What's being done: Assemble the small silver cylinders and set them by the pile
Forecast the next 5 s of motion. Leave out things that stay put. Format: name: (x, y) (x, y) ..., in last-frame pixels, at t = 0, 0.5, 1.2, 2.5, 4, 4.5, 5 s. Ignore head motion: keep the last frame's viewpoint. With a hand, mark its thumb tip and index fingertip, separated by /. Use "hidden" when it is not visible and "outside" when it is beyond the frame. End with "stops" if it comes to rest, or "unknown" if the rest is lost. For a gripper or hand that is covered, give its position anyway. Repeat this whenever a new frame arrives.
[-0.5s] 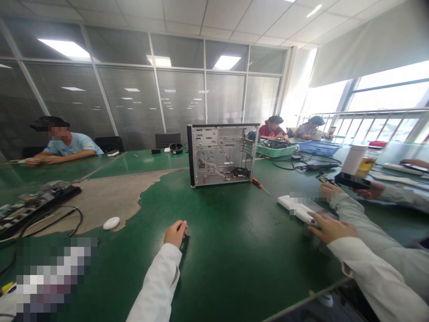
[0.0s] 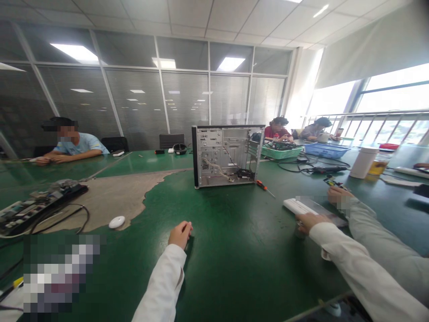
small silver cylinder: (301, 227) (205, 223) (204, 223) (203, 223) (205, 217) stops
left hand: (192, 223)/(193, 231) (193, 232)/(194, 224) (205, 237)/(204, 222) (205, 235)/(202, 221) (203, 223)/(198, 216) (204, 222)/(199, 220) (204, 220)/(199, 227)
right hand: (301, 227)/(298, 222) (208, 229)/(206, 211) (204, 228)/(201, 219) (207, 231)/(202, 217) (211, 216)/(215, 216) stops

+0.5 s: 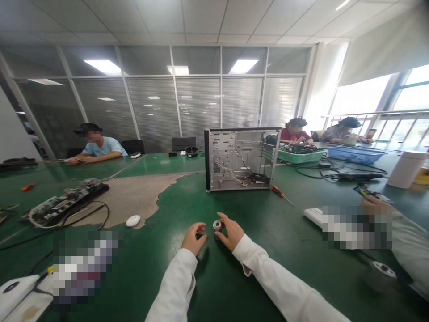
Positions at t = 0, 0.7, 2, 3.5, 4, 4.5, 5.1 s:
left hand: (205, 236)/(206, 227) (217, 242)/(216, 227) (217, 240)/(215, 225) (216, 227)/(210, 220) (216, 227)/(211, 224) (216, 224)/(211, 231) (220, 231)/(217, 226)
right hand: (220, 234)/(219, 215) (216, 232)/(213, 222) (219, 236)/(215, 221) (224, 220)/(227, 220) (226, 221)/(227, 220) (224, 220)/(225, 220) (222, 223)/(219, 226)

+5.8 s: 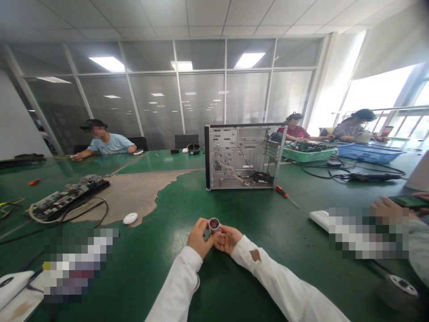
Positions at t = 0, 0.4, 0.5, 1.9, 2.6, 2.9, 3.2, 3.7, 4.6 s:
tiny dark metal insert: hidden hidden hidden hidden hidden hidden hidden (219, 219) (224, 231)
left hand: (217, 232)/(216, 227) (214, 230)/(211, 227) (213, 229)/(209, 221) (215, 236)/(214, 228) stops
right hand: (219, 225)/(215, 231) (217, 228)/(215, 233) (217, 229)/(215, 231) (220, 234)/(215, 222) (219, 230)/(215, 223) (216, 228)/(213, 224) (215, 226)/(212, 226) (222, 220)/(219, 219) (227, 231)/(226, 228)

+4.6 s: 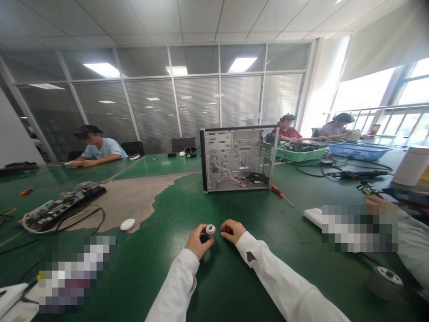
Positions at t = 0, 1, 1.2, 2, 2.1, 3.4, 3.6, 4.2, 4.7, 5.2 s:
small silver cylinder: (210, 233) (211, 233) (211, 234) (211, 234) (211, 234) (297, 249) (324, 245) (330, 246) stops
left hand: (212, 241)/(212, 230) (212, 241)/(212, 229) (204, 232)/(204, 222) (186, 221)/(184, 228) (187, 221)/(185, 229) (192, 221)/(190, 229) stops
right hand: (225, 233)/(224, 230) (239, 212)/(241, 211) (239, 213)/(241, 211) (235, 216)/(236, 213) (232, 220)/(233, 216) (295, 255)/(296, 240) (318, 245)/(323, 233) (268, 254)/(256, 237) (229, 234)/(222, 234) (336, 227)/(333, 227)

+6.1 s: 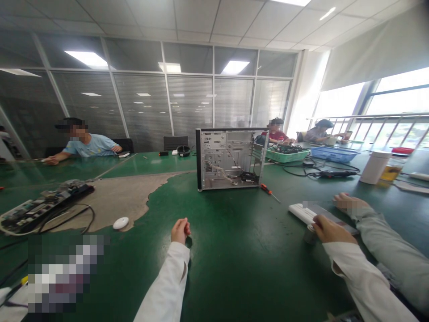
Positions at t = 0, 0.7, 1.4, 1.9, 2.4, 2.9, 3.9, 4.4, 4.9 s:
small silver cylinder: hidden hidden (303, 254) (202, 227) (200, 226) (206, 220) stops
left hand: (188, 219)/(186, 224) (188, 219)/(186, 224) (188, 219)/(186, 224) (190, 219)/(188, 224) (195, 221)/(194, 225) (203, 232)/(202, 224) (198, 221)/(196, 222) (198, 219)/(198, 227) (195, 218)/(199, 221)

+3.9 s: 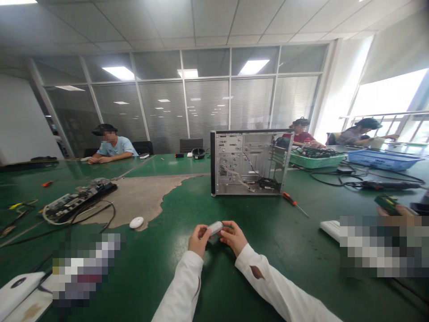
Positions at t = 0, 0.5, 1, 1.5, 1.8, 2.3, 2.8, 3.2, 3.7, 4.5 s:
small silver cylinder: (215, 228) (216, 231) (217, 228) (220, 225) (224, 222) (232, 220) (232, 235) (229, 234) (226, 234) (214, 236)
left hand: (210, 229)/(208, 229) (210, 227)/(210, 235) (206, 226)/(211, 229) (209, 228)/(212, 230) (208, 228)/(212, 230) (209, 228)/(212, 230) (209, 228)/(213, 231) (214, 233)/(215, 234) (227, 243)/(225, 236) (217, 243)/(219, 228)
right hand: (221, 231)/(224, 225) (222, 229)/(225, 226) (226, 225)/(226, 226) (228, 223)/(230, 226) (231, 221)/(230, 224) (233, 221)/(230, 226) (230, 224)/(225, 223) (231, 224)/(227, 224) (229, 224)/(228, 222) (220, 243)/(213, 234)

